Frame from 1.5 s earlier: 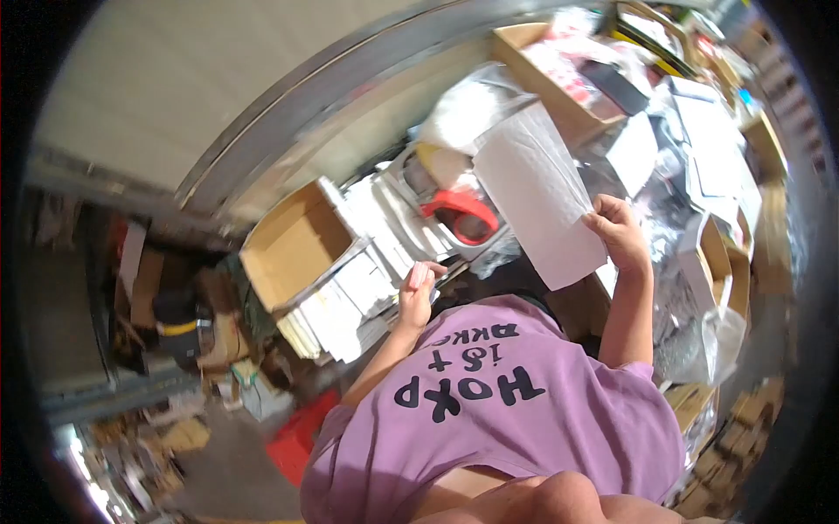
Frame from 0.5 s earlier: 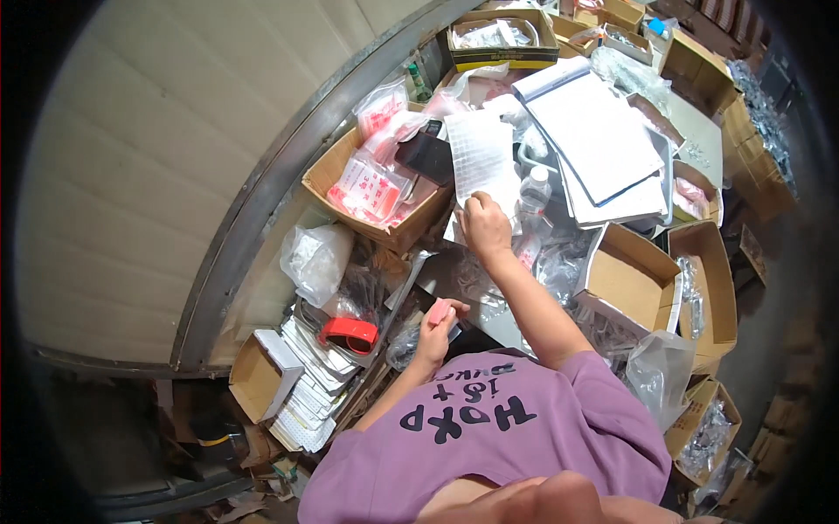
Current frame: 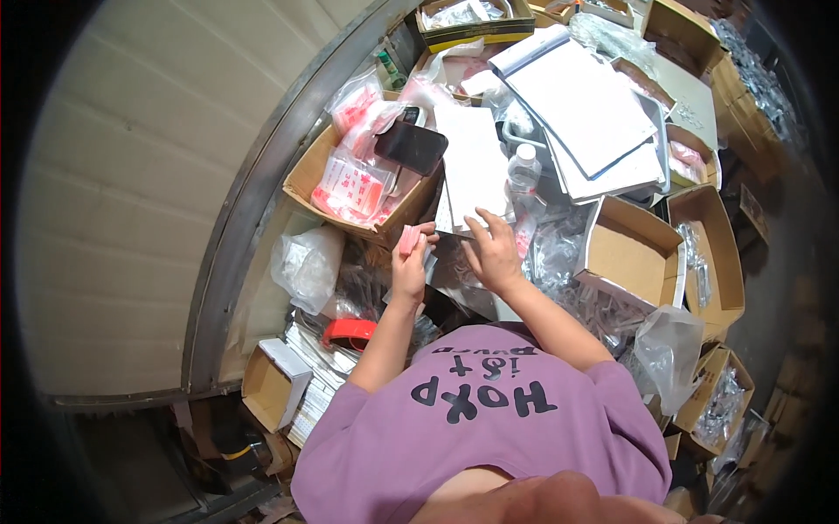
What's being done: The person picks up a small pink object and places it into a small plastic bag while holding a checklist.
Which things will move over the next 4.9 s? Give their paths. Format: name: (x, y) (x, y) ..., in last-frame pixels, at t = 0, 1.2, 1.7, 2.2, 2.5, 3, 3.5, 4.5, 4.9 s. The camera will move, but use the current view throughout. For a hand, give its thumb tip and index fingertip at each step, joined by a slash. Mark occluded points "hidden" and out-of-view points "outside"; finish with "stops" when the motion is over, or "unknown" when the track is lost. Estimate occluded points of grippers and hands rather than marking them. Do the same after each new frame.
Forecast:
stack of small pink-topped zip bags: (409, 240) (433, 208) (485, 256) (500, 286) (502, 278) (509, 293) (507, 272) (545, 282) (554, 271)
white sheet of round stickers: hidden (478, 252) (479, 299) (505, 319) (517, 318) (520, 316) (519, 309) (546, 318) (558, 307)
left hand: (422, 235)/(432, 227) (465, 215)/(452, 210) (506, 270)/(507, 257) (517, 308)/(508, 309) (518, 302)/(516, 301) (519, 316)/(505, 311) (522, 296)/(520, 289) (552, 310)/(549, 303) (565, 295)/(563, 290)
right hand: (467, 246)/(469, 217) (483, 307)/(478, 303) (525, 266)/(523, 250) (529, 311)/(527, 297) (532, 311)/(535, 300) (535, 317)/(538, 306) (536, 306)/(541, 297) (565, 316)/(569, 309) (586, 300)/(595, 298)

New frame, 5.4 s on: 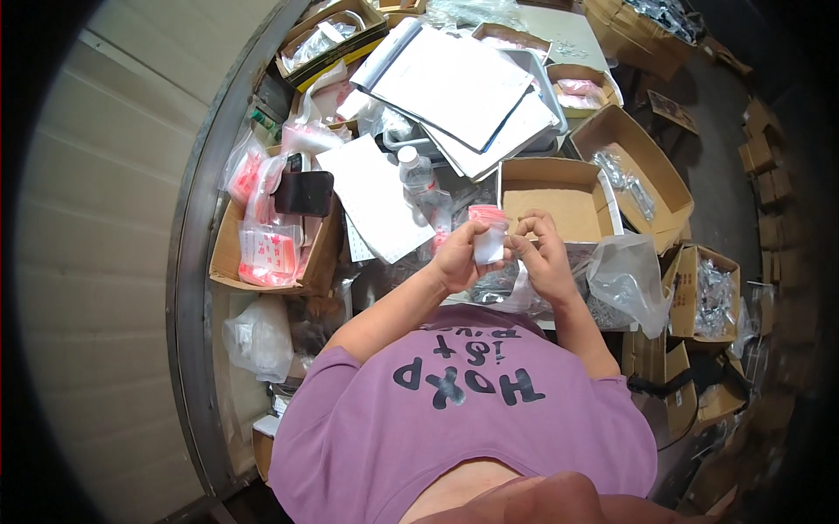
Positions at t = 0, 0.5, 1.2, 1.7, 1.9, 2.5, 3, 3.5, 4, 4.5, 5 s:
stack of small pink-topped zip bags: (488, 225) (497, 216) (473, 214) (490, 232) (480, 232) (479, 261) (484, 227) (487, 228) (468, 224) (418, 224) (432, 225)
white sheet of round stickers: (505, 282) (507, 274) (511, 266) (509, 267) (503, 267) (506, 271) (501, 267) (503, 266) (501, 256) (641, 237) (712, 389)
small clear zip bag: hidden (506, 224) (551, 211) stops
small clear zip bag: hidden hidden hidden hidden hidden hidden hidden (496, 238) (532, 226) hidden hidden
left hand: (486, 223)/(509, 229) (506, 226)/(514, 214) (485, 221)/(491, 209) (493, 256)/(509, 237) (488, 252)/(501, 237) (485, 267)/(501, 257) (489, 240)/(498, 232) (493, 241)/(501, 231) (479, 235)/(486, 229) (426, 227)/(436, 211) (435, 230)/(444, 215)
right hand: (517, 237)/(518, 235) (518, 223)/(522, 222) (563, 200)/(580, 184) (536, 227)/(541, 219) (528, 241)/(530, 232) (520, 256)/(522, 248) (521, 251)/(523, 244) (513, 237)/(520, 224) (548, 207)/(557, 193) (703, 249)/(706, 241) (708, 377)/(705, 374)

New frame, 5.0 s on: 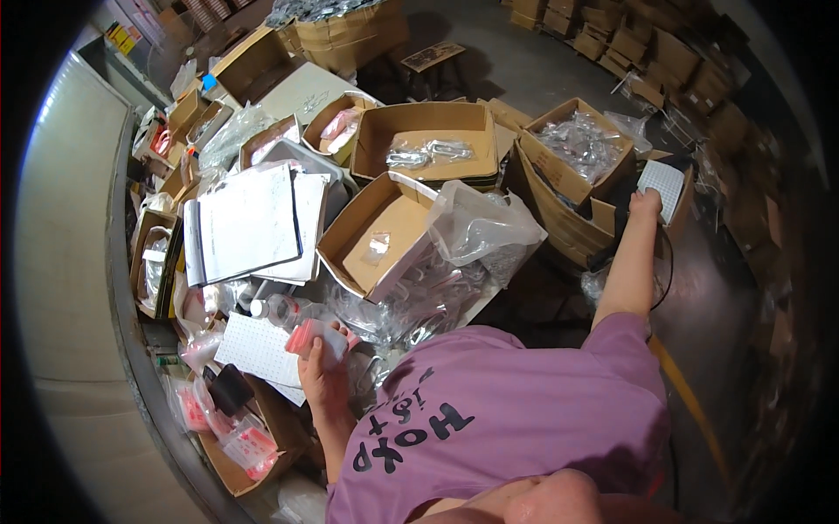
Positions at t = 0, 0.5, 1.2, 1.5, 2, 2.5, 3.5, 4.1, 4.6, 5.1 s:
stack of small pink-topped zip bags: (312, 339) (291, 365) (328, 395) (314, 393) (324, 395) (325, 362) (281, 361) (284, 377) (291, 376) (299, 373)
white sheet of round stickers: (260, 348) (260, 348) (260, 348) (269, 366) (280, 402) (313, 392) (266, 377) (264, 360) (261, 364) (269, 363)
left hand: (314, 341)/(315, 323) (293, 364)/(292, 350) (327, 393)/(322, 383) (316, 391)/(309, 384) (322, 395)/(319, 382) (330, 373)/(329, 356) (276, 374)/(267, 357) (294, 374)/(284, 363) (298, 373)/(289, 360) (305, 371)/(300, 358)
right hand: (647, 188)/(643, 188) (548, 139)/(535, 129) (329, 317)/(323, 306) (322, 338)/(312, 322) (334, 317)/(321, 314) (320, 304)/(306, 295) (277, 314)/(278, 313) (351, 330)/(337, 304) (366, 329)/(352, 308) (364, 327)/(351, 309)

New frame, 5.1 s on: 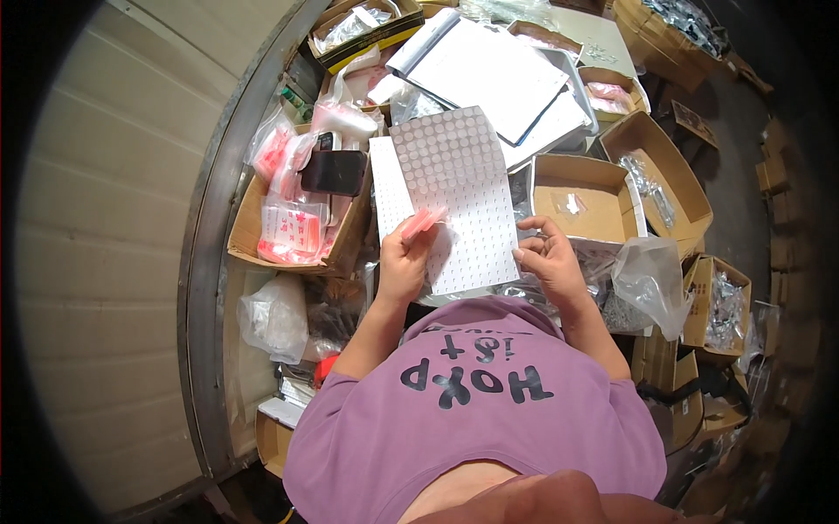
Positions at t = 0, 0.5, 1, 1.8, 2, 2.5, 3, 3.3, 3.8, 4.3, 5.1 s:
stack of small pink-topped zip bags: (422, 224) (430, 228) (437, 236) (443, 242) (451, 247) (458, 253) (471, 282) (482, 289) (504, 302) (483, 231) (495, 231)
white sheet of round stickers: (456, 200) (469, 208) (477, 220) (484, 224) (493, 229) (502, 230) (504, 246) (506, 263) (516, 268) (512, 279) (528, 283)
left hand: (431, 229)/(436, 214) (439, 233)/(446, 223) (445, 239)/(454, 236) (455, 245)/(459, 245) (460, 251)/(466, 250) (470, 260)/(477, 254) (483, 279)/(489, 262) (485, 287)/(493, 269) (500, 294)/(510, 282) (494, 246)/(502, 232) (507, 247)/(516, 233)
right hand: (517, 252)/(518, 227) (518, 246)/(521, 225) (522, 241)/(526, 220) (529, 232)/(537, 213) (534, 226)/(542, 211) (528, 246)/(531, 203) (533, 253)/(530, 232) (534, 264)/(532, 246) (512, 273)/(520, 260) (525, 248)/(529, 242) (534, 231)/(537, 219)

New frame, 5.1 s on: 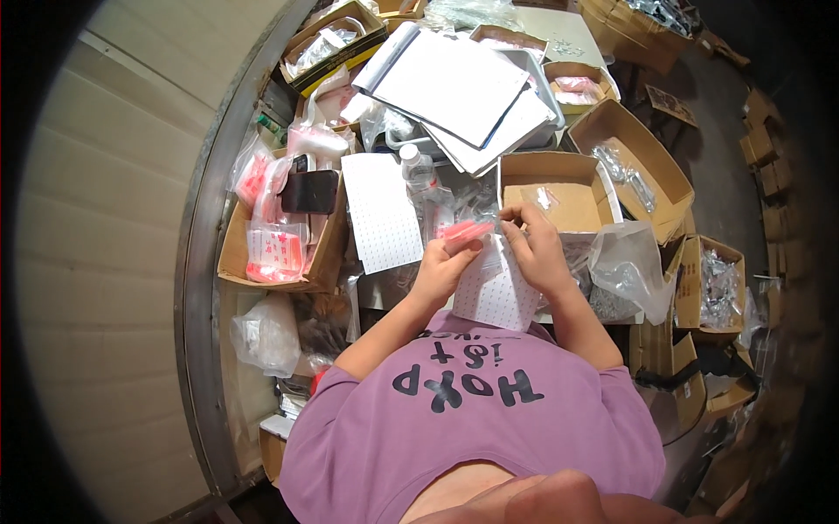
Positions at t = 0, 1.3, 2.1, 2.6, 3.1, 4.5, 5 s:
stack of small pink-topped zip bags: (464, 234) (465, 261) (435, 260) (470, 261) (469, 259) (500, 236) (503, 234)
white sheet of round stickers: (498, 282) (507, 265) (478, 262) (501, 266) (498, 270) (522, 275) (525, 276)
shallow white-sided cardboard box: (557, 195) (557, 195) (554, 197) (523, 223) (515, 224) (557, 216) (557, 216)
left hand: (477, 249)/(486, 234) (477, 259)/(478, 244) (459, 267)/(462, 254) (483, 264)/(489, 254) (482, 265)/(487, 255) (513, 246)/(517, 238) (515, 247)/(522, 236)
right hand: (501, 230)/(503, 218) (525, 246)/(522, 224) (550, 246)/(545, 235) (552, 250)/(548, 233) (550, 209)/(549, 198) (552, 240)/(549, 233) (526, 234)/(532, 209)

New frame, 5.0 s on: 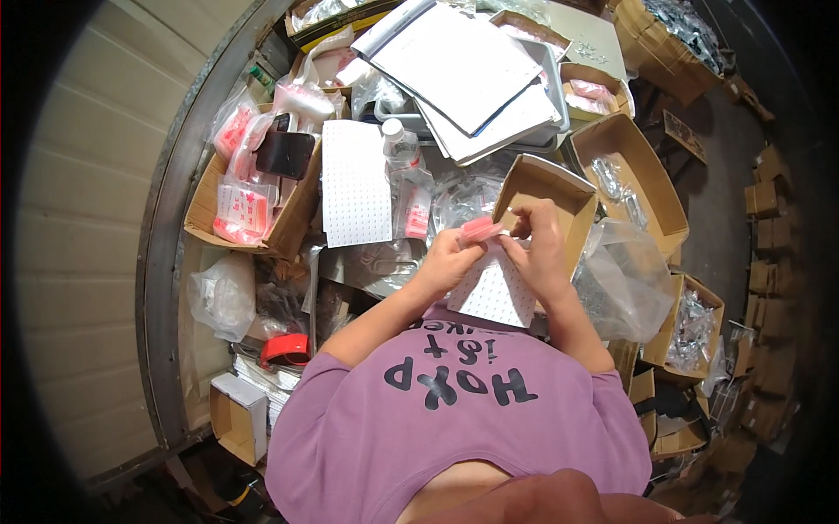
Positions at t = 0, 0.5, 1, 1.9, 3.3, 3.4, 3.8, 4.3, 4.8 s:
stack of small pink-topped zip bags: (478, 231) (477, 231) (476, 233) (473, 231) (487, 282) (486, 275) (472, 234) (478, 240) (473, 235)
small clear zip bag: hidden hidden hidden hidden hidden hidden hidden (488, 248) (527, 236)
left hand: (488, 248)/(499, 237) (490, 248)/(497, 240) (486, 250)/(493, 243) (483, 249)/(491, 240) (482, 280)/(499, 271) (484, 278)/(500, 269) (485, 253)/(492, 242) (489, 260)/(498, 247) (487, 253)/(492, 248)
right hand: (503, 237)/(514, 212) (512, 234)/(526, 203) (500, 245)/(503, 222) (518, 237)/(523, 227) (514, 259)/(512, 248) (514, 258)/(513, 247) (513, 249)/(511, 236) (503, 243)/(513, 216) (534, 221)/(545, 194)

